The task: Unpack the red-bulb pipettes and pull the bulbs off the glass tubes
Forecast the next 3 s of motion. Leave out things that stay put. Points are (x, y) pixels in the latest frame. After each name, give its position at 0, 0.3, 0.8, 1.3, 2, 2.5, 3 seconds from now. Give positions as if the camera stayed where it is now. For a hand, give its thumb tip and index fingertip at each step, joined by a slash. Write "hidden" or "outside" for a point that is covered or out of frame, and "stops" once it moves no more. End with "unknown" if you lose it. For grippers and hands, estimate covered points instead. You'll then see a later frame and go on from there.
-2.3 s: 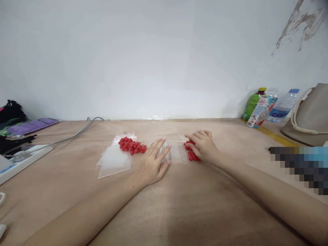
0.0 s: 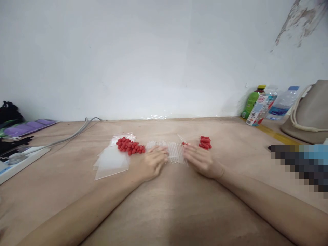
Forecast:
red rubber bulb: (184, 144) (196, 142) (202, 127) (204, 132) (204, 133) hidden hidden
clear glass tube: (164, 150) (159, 148) (179, 146) (184, 151) hidden hidden hidden
left hand: (163, 159)/(167, 157) (154, 153)/(158, 147) (174, 149)/(179, 151) (190, 158)/(186, 158) (160, 159)/(163, 154) (164, 162)/(164, 154) (192, 163)/(186, 146)
right hand: (192, 159)/(184, 156) (198, 142)/(195, 138) (203, 129)/(202, 128) (207, 132)/(208, 132) (204, 133)/(204, 135) (187, 145)/(189, 147) unknown

